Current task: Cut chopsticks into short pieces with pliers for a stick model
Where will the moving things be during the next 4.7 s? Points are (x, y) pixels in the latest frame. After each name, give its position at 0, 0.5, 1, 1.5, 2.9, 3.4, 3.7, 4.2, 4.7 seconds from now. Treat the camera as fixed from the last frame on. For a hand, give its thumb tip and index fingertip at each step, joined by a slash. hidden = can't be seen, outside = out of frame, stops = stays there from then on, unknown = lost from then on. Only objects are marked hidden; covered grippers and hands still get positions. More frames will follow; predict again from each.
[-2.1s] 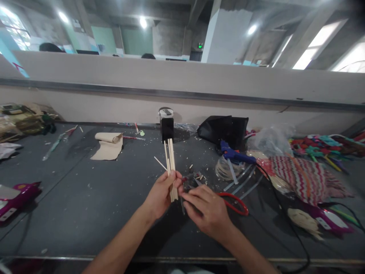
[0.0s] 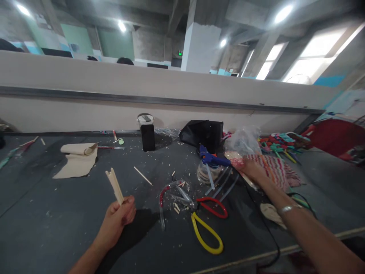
bundle of bare wooden chopsticks: (116, 190) (118, 187) (107, 188) (115, 165) (95, 168) (85, 170) (86, 170) (124, 185) (154, 210)
plastic pack of chopsticks with red print: hidden (258, 149) (212, 160) (142, 177) (127, 175) (121, 173) (120, 175) (118, 183) (122, 188)
left hand: (134, 198)/(125, 215) (132, 196)/(125, 214) (124, 199)/(129, 207) (134, 183)/(136, 180) (114, 169)/(124, 173) (107, 170)/(114, 173) (108, 170)/(113, 175) (123, 204)/(126, 197) (128, 219)/(134, 215)

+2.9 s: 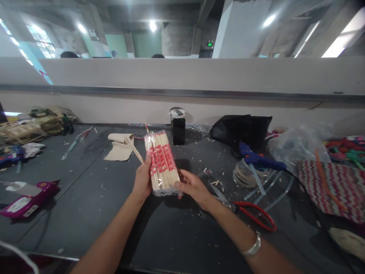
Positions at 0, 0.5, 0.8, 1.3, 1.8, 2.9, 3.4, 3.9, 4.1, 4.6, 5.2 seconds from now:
bundle of bare wooden chopsticks: (137, 153) (129, 154) (129, 154) (160, 172) (186, 201) (154, 185) (166, 196) (164, 185) (154, 182) (141, 179) (136, 181)
plastic pack of chopsticks with red print: (162, 163) (156, 161) (155, 163) (154, 169) (155, 175) (156, 174) (156, 174) (155, 173) (156, 174) (155, 174) (153, 174)
left hand: (152, 156)/(159, 161) (146, 156)/(150, 160) (146, 156)/(149, 162) (159, 189)/(161, 184) (161, 204)/(167, 202) (161, 198)/(157, 205) (162, 203)/(162, 209) (163, 196)/(161, 198) (158, 194)/(156, 200) (155, 193)/(152, 200) (152, 194)/(150, 200)
right hand: (174, 184)/(170, 174) (178, 174)/(179, 181) (177, 176)/(178, 186) (170, 187)/(169, 194) (170, 198)/(172, 204) (183, 174)/(184, 179) (170, 196)/(172, 203) (169, 193)/(169, 199) (173, 194)/(174, 198) (165, 188)/(171, 179) (173, 184)/(175, 178)

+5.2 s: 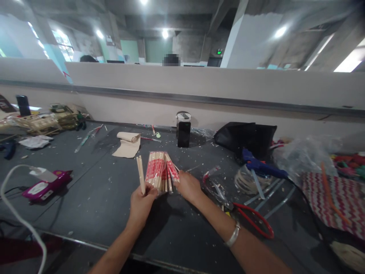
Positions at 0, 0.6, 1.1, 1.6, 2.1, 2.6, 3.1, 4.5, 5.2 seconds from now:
bundle of bare wooden chopsticks: (141, 177) (141, 164) (192, 164) (158, 137) (147, 157) (148, 143) (172, 158) hidden (151, 146)
plastic pack of chopsticks with red print: (157, 172) (157, 175) (191, 179) (218, 165) stops
handful of chopsticks in red-printed sleeves: (173, 170) (190, 172) (198, 171) (199, 156) (183, 166) (181, 169) (194, 165) (196, 162) (185, 168)
left hand: (155, 190)/(153, 195) (139, 174)/(141, 176) (185, 174)/(188, 175) (169, 143)/(171, 150) (157, 156)/(160, 157) (162, 147)/(163, 155) (187, 164)/(185, 173) unknown
right hand: (176, 183)/(178, 178) (188, 186)/(185, 186) (197, 180)/(193, 178) (200, 164)/(196, 170) (183, 175)/(183, 182) (180, 178)/(180, 184) (188, 173)/(189, 183) (189, 172)/(191, 180) (182, 178)/(185, 193)

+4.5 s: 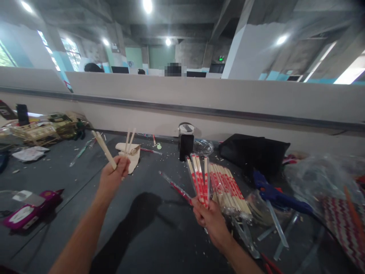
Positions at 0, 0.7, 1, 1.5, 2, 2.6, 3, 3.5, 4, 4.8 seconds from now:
bundle of bare wooden chopsticks: hidden (151, 165) (154, 167) (179, 186) (173, 183) (157, 165) (151, 166) (182, 185) (175, 187) (152, 170)
handful of chopsticks in red-printed sleeves: (201, 185) (188, 192) (190, 192) (194, 190) (192, 190) (191, 187) (185, 190) (195, 189) (189, 190) (182, 196)
right hand: (193, 199)/(196, 208) (185, 206)/(188, 222) (187, 204)/(184, 214) (190, 202)/(189, 212) (190, 203)/(195, 215) (191, 201)/(187, 209) (187, 204)/(183, 214) (192, 200)/(191, 211) (191, 202)/(190, 212) (185, 208)/(181, 219)

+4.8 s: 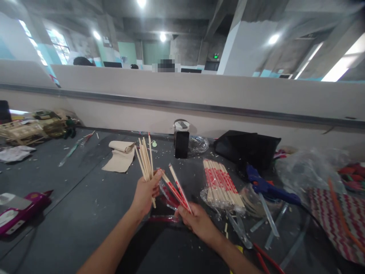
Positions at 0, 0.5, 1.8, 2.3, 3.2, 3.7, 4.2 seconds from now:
bundle of bare wooden chopsticks: (147, 167) (152, 168) (141, 179) (142, 164) (148, 170) (174, 212) hidden
handful of chopsticks in red-printed sleeves: (178, 193) (183, 187) (193, 183) (182, 188) (184, 186) (180, 192) (181, 196)
left hand: (162, 172)/(162, 174) (170, 178)/(168, 183) (130, 177)/(138, 172) (159, 166)/(163, 167) (160, 176)/(162, 172) (162, 192)/(166, 194) unknown
right hand: (180, 205)/(177, 215) (185, 199)/(185, 208) (194, 191)/(199, 201) (184, 200)/(183, 209) (187, 196)/(191, 208) (185, 204)/(188, 215) (185, 202)/(188, 213)

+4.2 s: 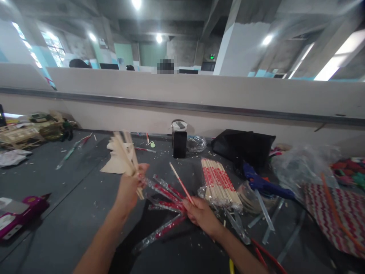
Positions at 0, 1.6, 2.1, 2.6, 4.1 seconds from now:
bundle of bare wooden chopsticks: hidden (185, 212) (138, 166) (149, 178) (190, 192)
handful of chopsticks in red-printed sleeves: (180, 195) (176, 236) hidden hidden hidden
right hand: (183, 200)/(187, 211) (195, 220)/(192, 224) unknown

